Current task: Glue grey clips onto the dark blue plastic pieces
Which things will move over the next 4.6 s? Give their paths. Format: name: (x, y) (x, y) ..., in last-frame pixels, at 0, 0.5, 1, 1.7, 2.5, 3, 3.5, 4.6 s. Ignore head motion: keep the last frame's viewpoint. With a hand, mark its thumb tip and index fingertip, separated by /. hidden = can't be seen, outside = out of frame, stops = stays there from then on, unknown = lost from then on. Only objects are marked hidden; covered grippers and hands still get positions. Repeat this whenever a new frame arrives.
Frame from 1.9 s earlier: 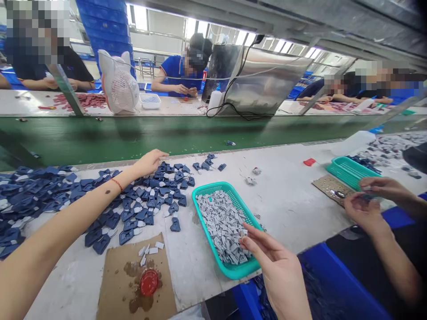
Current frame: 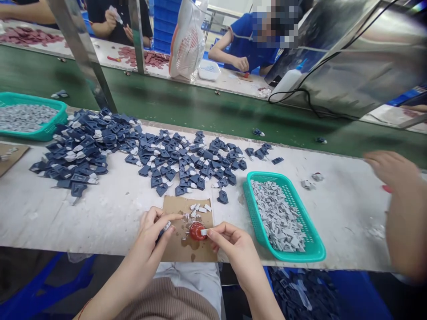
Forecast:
dark blue plastic piece: (163, 230) (161, 228) (173, 225) (176, 225) (175, 230) (185, 228) (206, 209) hidden
small grey clip: (204, 232) (203, 231) (204, 233) (185, 235) (187, 236) (192, 235) (197, 218) hidden
left hand: (171, 225)/(184, 217) (167, 227)/(173, 213) (176, 224)/(169, 222) (181, 222)/(180, 226) (186, 236)/(188, 218) (189, 234)/(194, 218) (196, 218)/(201, 206) (162, 111)/(157, 108)
right hand: (205, 228)/(208, 239) (205, 226)/(209, 237) (207, 229)/(208, 239) (193, 238)/(192, 245) (192, 234)/(189, 225) (198, 231)/(188, 228) (205, 216)/(195, 215) (286, 195)/(274, 191)

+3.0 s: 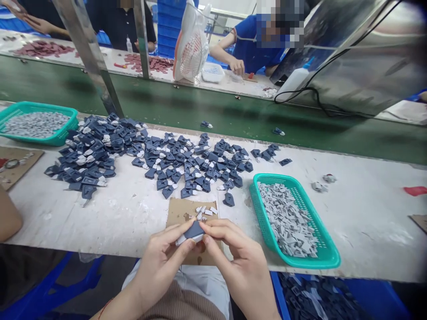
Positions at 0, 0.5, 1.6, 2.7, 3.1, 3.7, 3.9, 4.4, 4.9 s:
dark blue plastic piece: (192, 232) (197, 217) hidden hidden hidden hidden hidden hidden hidden
dark blue plastic piece: (207, 124) (207, 124) (207, 124) (195, 163) (226, 245) (190, 264) (185, 258) (173, 243) (182, 243)
small grey clip: (198, 238) (203, 222) hidden hidden hidden hidden hidden hidden hidden
small grey clip: hidden hidden hidden hidden (248, 249) (212, 256) (210, 252) (209, 238) (209, 240)
left hand: (195, 237)/(200, 221) (202, 221)/(207, 209) (167, 115)/(162, 112) (200, 154)/(202, 162) (248, 244)/(238, 253) (214, 257)/(213, 261) (205, 253)/(206, 240) (181, 242)/(180, 238) (187, 245)/(191, 235)
right hand: (204, 234)/(195, 231) (211, 220)/(202, 219) (295, 198)/(282, 194) (302, 208)/(295, 211) (257, 251)/(260, 255) (218, 257)/(217, 264) (215, 252)/(214, 256) (209, 233)/(213, 242) (211, 236)/(214, 245)

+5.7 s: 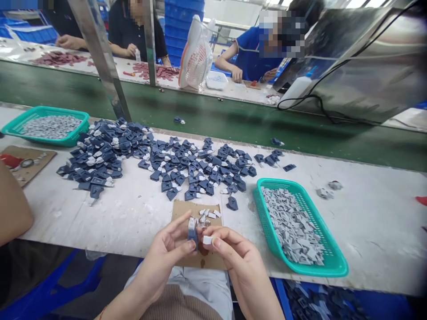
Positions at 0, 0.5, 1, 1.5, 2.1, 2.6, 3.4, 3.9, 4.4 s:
dark blue plastic piece: (192, 233) (188, 226) (188, 228) (186, 226) (212, 190) hidden hidden hidden hidden
dark blue plastic piece: (179, 121) (179, 121) (179, 121) (179, 121) (179, 121) (190, 123) (202, 126) (207, 139) hidden
dark blue plastic piece: (278, 142) (278, 142) (278, 142) (278, 142) (278, 142) (278, 142) (234, 114) (260, 142) hidden
small grey clip: (207, 240) (197, 234) (193, 234) (191, 233) hidden hidden hidden hidden hidden
left hand: (198, 239)/(192, 210) (182, 223)/(190, 216) (187, 233)/(191, 228) (183, 231)/(183, 228) (208, 202)/(221, 175) (160, 110)/(156, 105) (200, 136)/(197, 137) (207, 146)/(206, 146) (218, 160)/(219, 161)
right hand: (212, 236)/(211, 245) (202, 233)/(201, 239) (196, 233)/(199, 242) (193, 233)/(192, 222) (214, 189)/(210, 184) (223, 135)/(222, 140) (215, 134)/(215, 131) (224, 156)/(222, 149) (291, 209)/(282, 205)

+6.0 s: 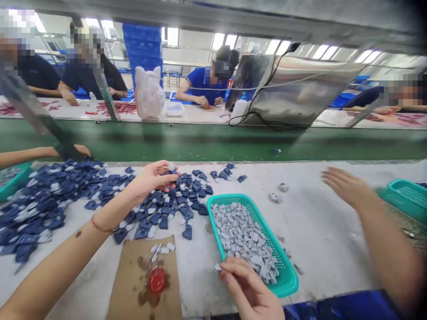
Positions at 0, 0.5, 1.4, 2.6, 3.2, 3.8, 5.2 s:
dark blue plastic piece: (170, 172) (92, 289) (94, 294) (92, 297) stops
small grey clip: hidden (157, 283) (150, 281) (122, 295) (122, 296) (123, 295) hidden
left hand: (180, 174)/(179, 170) (122, 282)/(121, 272) (122, 291)/(122, 290) (120, 298)/(116, 301) (119, 300)/(115, 301) (126, 310)/(120, 281) (118, 283)/(130, 266)

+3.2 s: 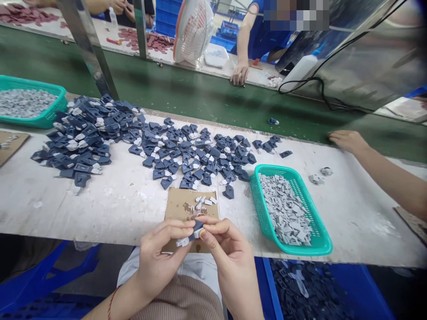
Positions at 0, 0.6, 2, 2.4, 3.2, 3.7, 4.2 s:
dark blue plastic piece: (192, 232) (195, 232) (203, 232) (177, 123) (186, 94) stops
dark blue plastic piece: (273, 122) (273, 122) (273, 122) (273, 122) (273, 122) (289, 76) (244, 176)
small grey clip: hidden hidden hidden hidden hidden (284, 195) (293, 199)
left hand: (191, 235)/(193, 236) (199, 243)/(200, 222) (199, 223)/(200, 212) (178, 127)/(179, 121) (210, 109)/(209, 103) (226, 108)/(224, 105) (244, 172)/(242, 171)
right hand: (201, 229)/(204, 234) (202, 228)/(202, 218) (205, 237)/(199, 221) (305, 208)/(295, 200) (282, 192)/(272, 193) (290, 194)/(278, 195) (307, 202)/(294, 206)

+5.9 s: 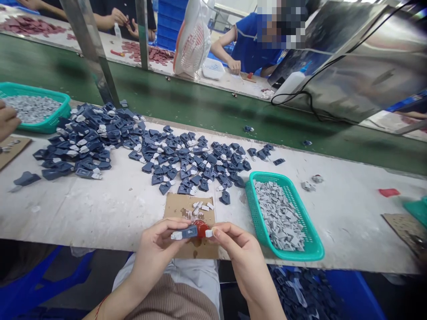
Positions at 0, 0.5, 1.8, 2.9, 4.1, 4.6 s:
dark blue plastic piece: (186, 233) (188, 235) (197, 229) (195, 176) (157, 115) (157, 115)
dark blue plastic piece: (249, 129) (249, 129) (249, 129) (249, 129) (210, 110) (180, 172)
small grey clip: (209, 233) (195, 234) (201, 232) hidden hidden hidden
small grey clip: hidden hidden hidden hidden (248, 212) (209, 229)
left hand: (189, 235)/(188, 228) (190, 237)/(191, 232) (199, 233)/(204, 213) (209, 170)/(209, 163) (215, 115)/(212, 113) (182, 176)/(176, 165)
right hand: (210, 227)/(210, 235) (200, 229)/(200, 235) (206, 227)/(204, 218) (251, 208)/(236, 196) (253, 206)/(249, 212) (212, 223)/(211, 229)

